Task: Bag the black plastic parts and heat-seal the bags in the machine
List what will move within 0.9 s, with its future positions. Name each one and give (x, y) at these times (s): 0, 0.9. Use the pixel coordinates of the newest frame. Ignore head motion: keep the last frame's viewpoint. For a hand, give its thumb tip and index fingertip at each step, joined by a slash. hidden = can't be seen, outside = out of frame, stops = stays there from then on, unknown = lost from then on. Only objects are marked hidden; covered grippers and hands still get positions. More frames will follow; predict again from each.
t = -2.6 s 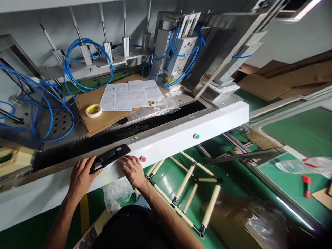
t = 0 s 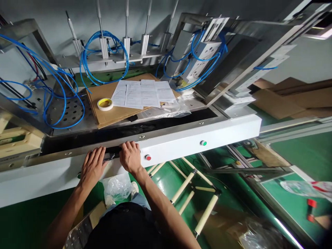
right hand: (121, 149)/(120, 148) (112, 151)/(114, 146)

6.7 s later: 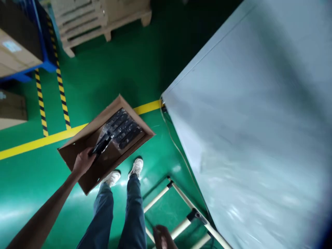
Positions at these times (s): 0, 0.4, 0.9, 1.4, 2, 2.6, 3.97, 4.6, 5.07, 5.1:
black plastic part: (100, 147) outside hidden hidden hidden hidden hidden hidden hidden hidden
left hand: (94, 152)/(95, 149) outside/(163, 225) unknown
right hand: (150, 198)/(146, 206) outside/(270, 230) unknown

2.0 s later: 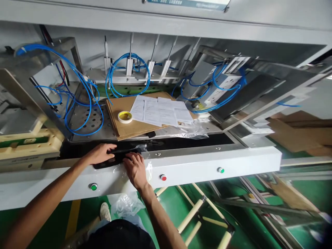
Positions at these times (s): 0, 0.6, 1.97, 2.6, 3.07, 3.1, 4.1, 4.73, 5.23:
black plastic part: (118, 156) (123, 157) (64, 191) (13, 137) (16, 134) (16, 134) (12, 142) stops
clear plastic bag: (141, 156) (138, 154) (108, 149) (108, 149) (108, 149) (108, 149) (108, 149) hidden hidden
left hand: (113, 157)/(118, 152) (115, 161)/(116, 161) (64, 188)/(71, 182) (49, 220)/(57, 214) (51, 213)/(58, 207) (48, 212)/(56, 206) (59, 201)/(55, 191) (108, 169)/(106, 160) (82, 188)/(76, 178)
right hand: (124, 161)/(120, 158) (127, 174)/(132, 160) (82, 185)/(72, 175) (26, 138)/(35, 126) (27, 134)/(32, 122) (27, 134)/(32, 122) (61, 209)/(54, 200) (133, 171)/(140, 152) (139, 169)/(143, 152)

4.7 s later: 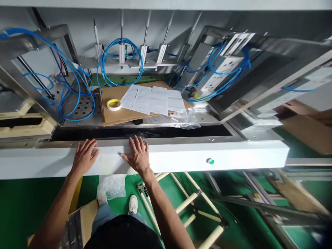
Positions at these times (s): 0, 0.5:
left hand: (98, 151)/(97, 142) (72, 163)/(67, 155)

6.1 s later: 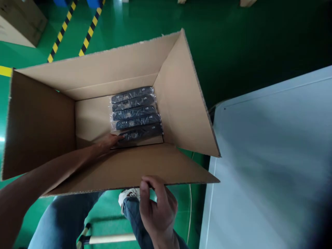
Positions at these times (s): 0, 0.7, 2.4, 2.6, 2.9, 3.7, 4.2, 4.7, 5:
right hand: (144, 180)/(140, 178) outside/(117, 229) unknown

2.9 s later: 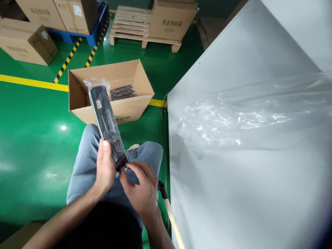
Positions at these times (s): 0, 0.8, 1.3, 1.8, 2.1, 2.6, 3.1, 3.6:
bagged black plastic part: (108, 128) (120, 130) (125, 135) (114, 136) (112, 132) (109, 130) (112, 137) (128, 159)
right hand: (125, 167)/(124, 165) (127, 158)/(127, 153) (138, 157)/(134, 158) (126, 161)/(130, 161) (126, 163)/(127, 171) (124, 164)/(127, 168) (131, 168)/(136, 179) (141, 146)/(143, 141)

